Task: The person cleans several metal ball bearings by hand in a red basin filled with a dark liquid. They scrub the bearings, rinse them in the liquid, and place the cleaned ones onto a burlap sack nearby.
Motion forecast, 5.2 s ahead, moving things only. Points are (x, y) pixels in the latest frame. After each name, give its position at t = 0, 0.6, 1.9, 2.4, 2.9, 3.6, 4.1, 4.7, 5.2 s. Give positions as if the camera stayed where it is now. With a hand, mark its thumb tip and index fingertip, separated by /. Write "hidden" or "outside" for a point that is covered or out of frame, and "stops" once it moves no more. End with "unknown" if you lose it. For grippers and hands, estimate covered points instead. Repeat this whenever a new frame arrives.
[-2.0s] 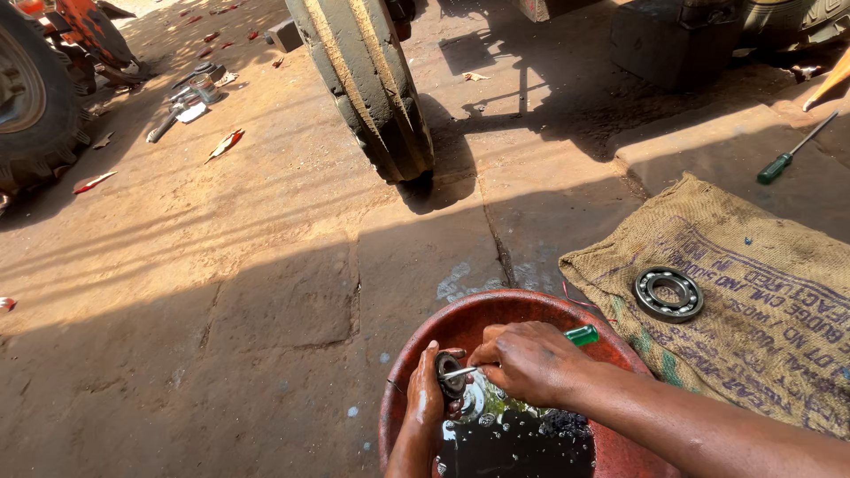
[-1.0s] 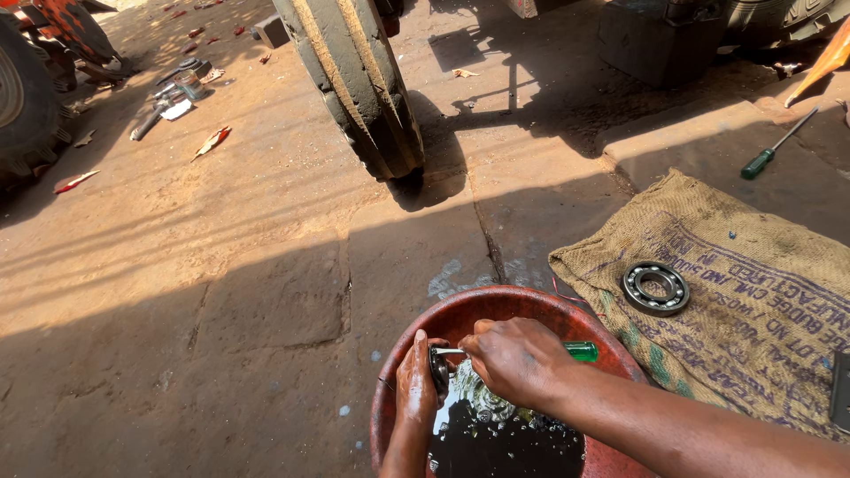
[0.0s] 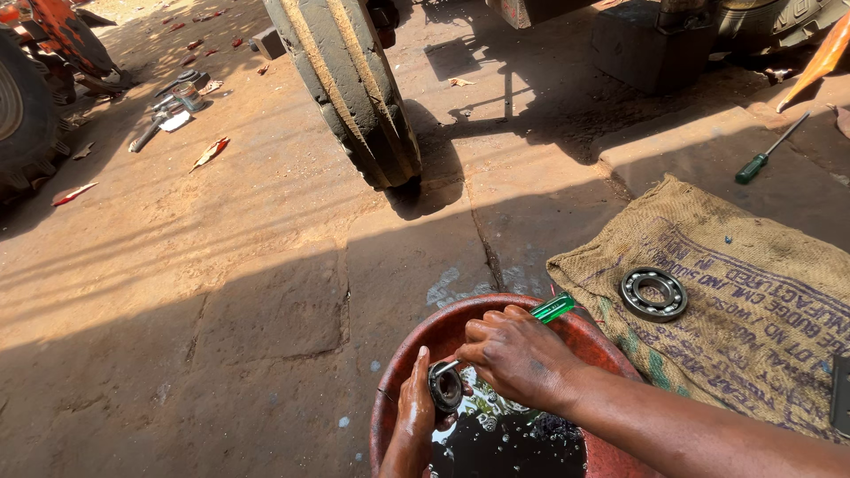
small steel ball bearing: (445, 386) (441, 382) (444, 383) (435, 387) (444, 393) (446, 399) (457, 415) (469, 380) (462, 385)
green-handled screwdriver: (511, 333) (515, 346) (539, 356) (603, 440) (612, 430) (599, 401) (566, 471) hidden hidden
small dark purple rag: (556, 430) (556, 430) (556, 430) (556, 430) (556, 430) (556, 430) (481, 429) (458, 378) (461, 371)
left hand: (421, 346)/(454, 358) (415, 347)/(449, 357) (415, 353)/(449, 365) (410, 356)/(444, 371) (415, 359)/(447, 375) (421, 367)/(450, 387) (430, 380)/(460, 397) (449, 367)/(472, 367) (440, 368)/(472, 380)
right hand: (474, 365)/(467, 362) (483, 368)/(466, 354) (497, 360)/(497, 355) (572, 435)/(562, 428) (573, 437)/(583, 436) (558, 418)/(556, 414) (502, 435)/(494, 432) (462, 355)/(460, 342) (462, 368)/(464, 355)

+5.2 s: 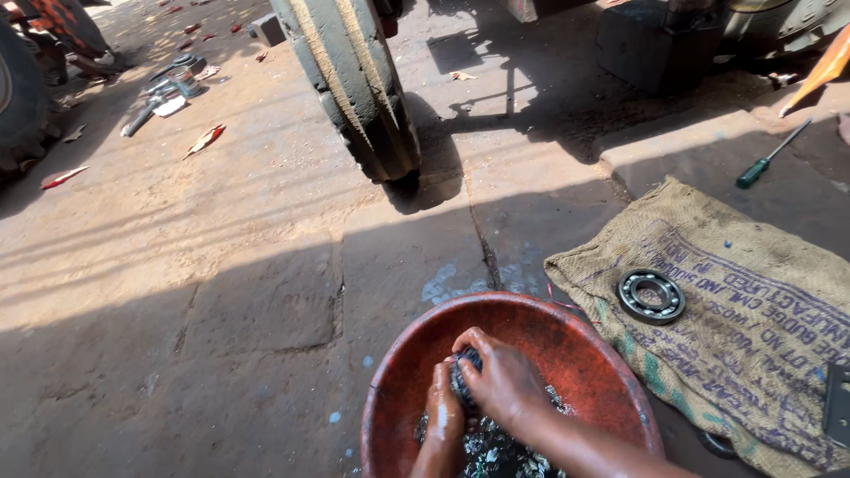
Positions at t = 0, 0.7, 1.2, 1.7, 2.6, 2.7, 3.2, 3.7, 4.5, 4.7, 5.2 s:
small steel ball bearing: (460, 378) (452, 365) (437, 335) (419, 358) (446, 363) (452, 357) (459, 369) (453, 361) (459, 354) (451, 354) (456, 363)
small dark purple rag: (469, 369) (442, 437) (464, 409) (442, 444) (467, 463) (466, 468) (470, 439) (487, 367) (465, 388) (450, 388) (466, 442)
left hand: (439, 361)/(470, 374) (429, 340)/(443, 338) (403, 303)/(425, 300) (384, 316)/(414, 319) (420, 332)/(446, 328) (420, 332)/(447, 330) (428, 340)/(459, 346) (425, 338)/(456, 336) (442, 332)/(466, 328) (424, 329)/(453, 331) (431, 333)/(459, 348)
right hand: (462, 363)/(465, 350) (451, 373)/(443, 342) (427, 331)/(428, 321) (411, 341)/(413, 337) (445, 342)/(445, 340) (442, 350)/(442, 350) (450, 354)/(451, 353) (479, 323)/(483, 331) (470, 338)/(477, 335) (463, 339)/(464, 331) (457, 363)/(459, 354)

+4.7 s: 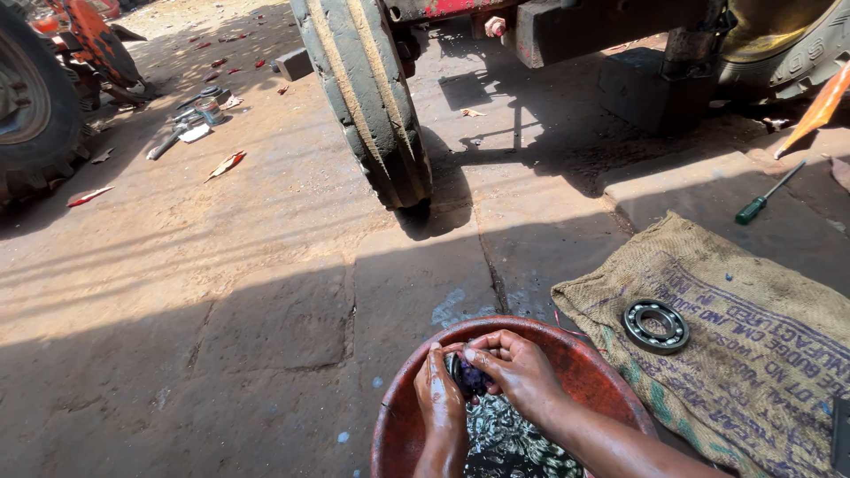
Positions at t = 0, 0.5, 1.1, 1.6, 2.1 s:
small dark purple rag: (474, 377) (477, 390) (471, 394) (487, 366) (488, 376)
left hand: (432, 350)/(460, 352) (439, 354)/(466, 369) (435, 353)/(444, 338) (430, 347)/(454, 350) (441, 345)/(463, 353)
right hand: (471, 358)/(471, 351) (466, 382)/(467, 373) (465, 373)/(469, 363) (487, 337)/(489, 335) (472, 360)/(470, 349)

